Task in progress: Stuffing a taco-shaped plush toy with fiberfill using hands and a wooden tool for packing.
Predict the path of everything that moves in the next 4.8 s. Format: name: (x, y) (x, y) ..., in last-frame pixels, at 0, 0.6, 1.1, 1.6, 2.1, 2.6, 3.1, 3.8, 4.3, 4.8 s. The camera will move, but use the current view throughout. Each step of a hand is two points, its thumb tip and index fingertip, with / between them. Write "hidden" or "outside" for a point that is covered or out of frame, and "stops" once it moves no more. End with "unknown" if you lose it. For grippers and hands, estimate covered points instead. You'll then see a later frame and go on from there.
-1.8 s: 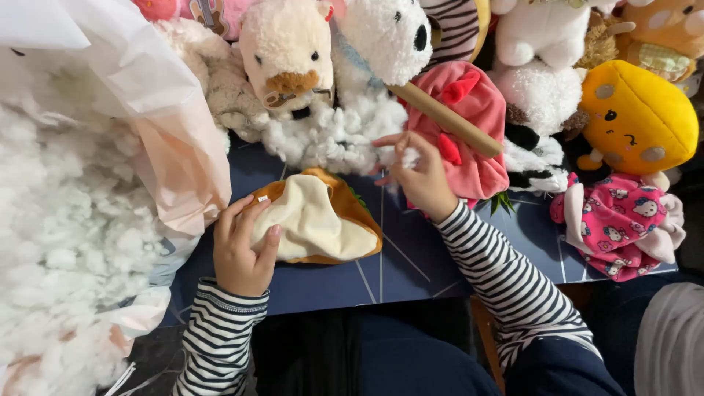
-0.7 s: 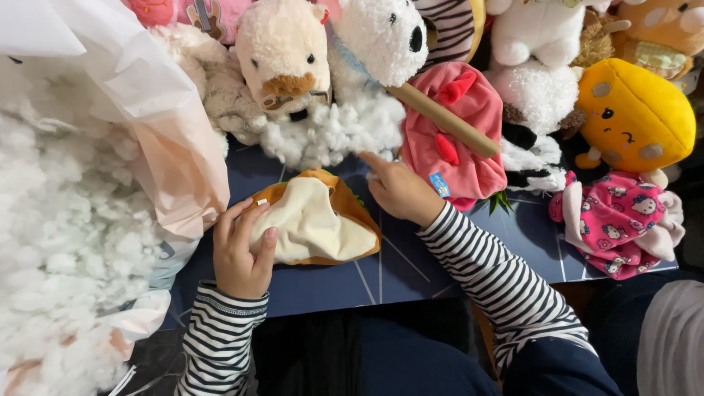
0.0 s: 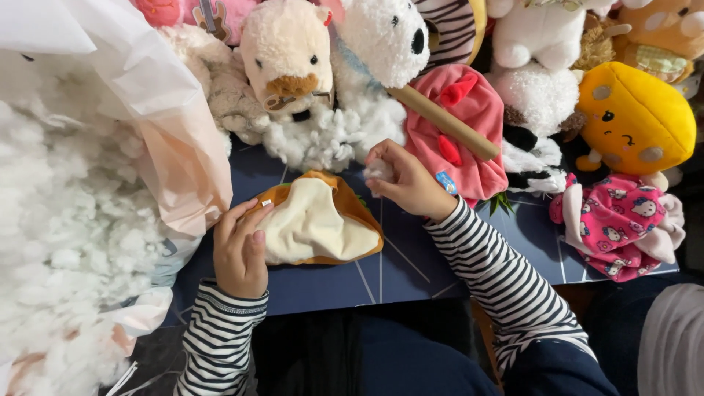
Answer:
white fiberfill tuft: (377, 173) (351, 194) hidden hidden hidden hidden hidden hidden hidden hidden
left hand: (257, 230)/(271, 205) (261, 230)/(273, 205) (262, 229)/(276, 205) (270, 228)/(274, 205) (274, 227)/(275, 205) (272, 242)/(277, 208) (275, 237)/(279, 206) (273, 233)/(276, 207) stops
right hand: (370, 184)/(366, 165) (352, 203)/(343, 184) (325, 231)/(314, 235) (350, 214)/(347, 202) (364, 244)/(357, 247) (356, 215)/(353, 218) (336, 240)/(337, 239) (341, 221)/(337, 200) (386, 164)/(384, 156) (388, 164)/(388, 159)

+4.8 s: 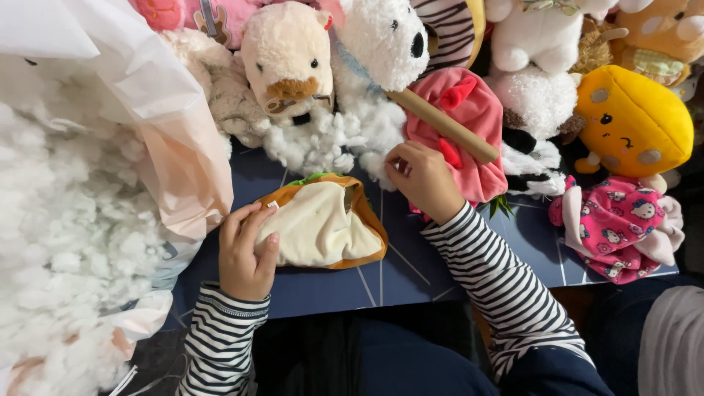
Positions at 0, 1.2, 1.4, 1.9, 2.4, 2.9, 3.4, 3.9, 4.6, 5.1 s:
white fiberfill tuft: hidden hidden hidden hidden hidden hidden hidden hidden (396, 123) (409, 135)
right hand: (387, 166)/(387, 162) (386, 121)/(384, 108) (387, 153)/(378, 141) (343, 216)/(332, 210) (344, 204)/(338, 194) (345, 235)/(344, 237) (342, 227)/(337, 221) (361, 160)/(355, 150) (381, 120)/(383, 104) (393, 137)/(396, 122)

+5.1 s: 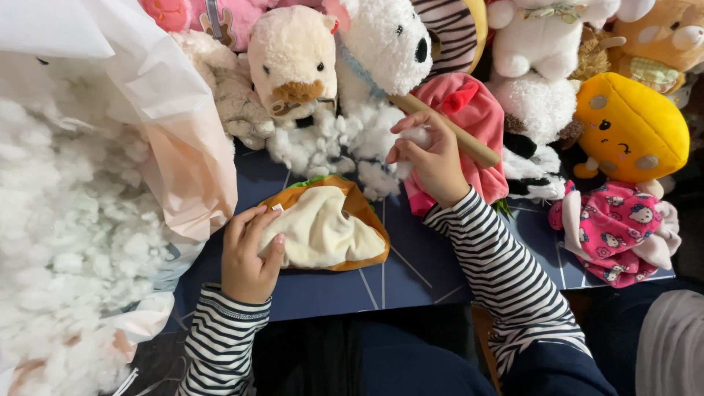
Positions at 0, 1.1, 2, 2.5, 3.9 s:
white fiberfill tuft: (414, 139) (369, 190) (372, 202) hidden hidden
right hand: (398, 140)/(401, 126) (353, 191)/(350, 189) (373, 204)/(364, 197) (341, 218)/(343, 214) (328, 262)/(341, 250)

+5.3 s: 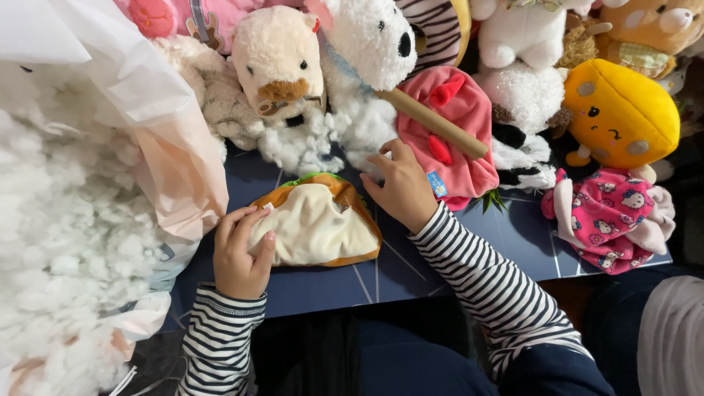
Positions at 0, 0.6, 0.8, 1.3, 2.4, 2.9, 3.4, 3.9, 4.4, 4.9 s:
white fiberfill tuft: hidden (359, 162) (378, 143) (400, 144) hidden hidden hidden hidden hidden hidden
left hand: (270, 230)/(268, 210) (271, 230)/(269, 209) (271, 230)/(269, 210) (271, 230)/(269, 210) (270, 229)/(267, 211) (272, 231)/(269, 210) (271, 230)/(268, 211) (284, 230)/(279, 210) (324, 200)/(314, 177) (301, 174)/(301, 178)
right hand: (366, 177)/(371, 161) (345, 161)/(344, 156) (370, 147)/(375, 143) (399, 153)/(404, 146) (319, 235)/(320, 216) (321, 215)/(332, 206) (321, 240)/(332, 236) (338, 203)/(329, 193) (332, 212)/(331, 197) (339, 210)/(333, 198)

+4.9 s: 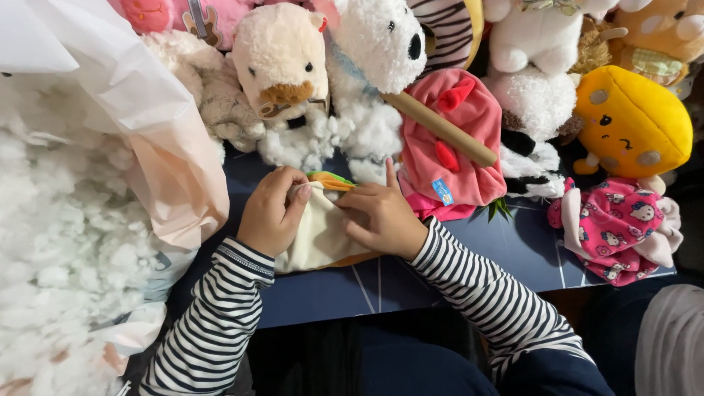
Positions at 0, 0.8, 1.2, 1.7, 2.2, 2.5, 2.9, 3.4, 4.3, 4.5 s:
left hand: (307, 183)/(306, 186) (328, 226)/(314, 221) (298, 193)/(308, 170) (270, 210)/(284, 200) (281, 207)/(291, 203) (296, 217)/(292, 199) (288, 219)/(283, 201) (312, 243)/(297, 204) (292, 226)/(281, 210) (296, 228)/(283, 204)
right hand: (345, 220)/(339, 207) (340, 238)/(365, 226) (349, 214)/(361, 208) (363, 203)/(348, 203) (328, 238)/(322, 228) (331, 231)/(330, 231) (339, 232)/(342, 235) (336, 250)/(334, 242) (330, 227)/(322, 204) (336, 224)/(332, 199)

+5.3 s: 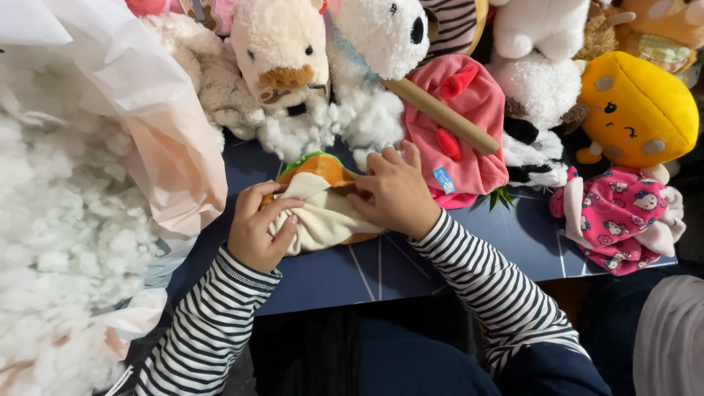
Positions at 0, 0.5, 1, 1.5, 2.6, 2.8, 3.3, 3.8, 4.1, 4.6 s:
white fiberfill tuft: hidden hidden hidden hidden (392, 163) (409, 149) (423, 161) (351, 191) (349, 192) hidden
right hand: (349, 196)/(366, 191) (394, 174)/(390, 152) (396, 152)/(406, 146) (374, 184)/(382, 186) (389, 170)/(385, 159) (398, 150)/(392, 138) (422, 142)/(409, 143) (349, 195)/(341, 186) (343, 192)/(340, 185) (334, 209)/(335, 182)

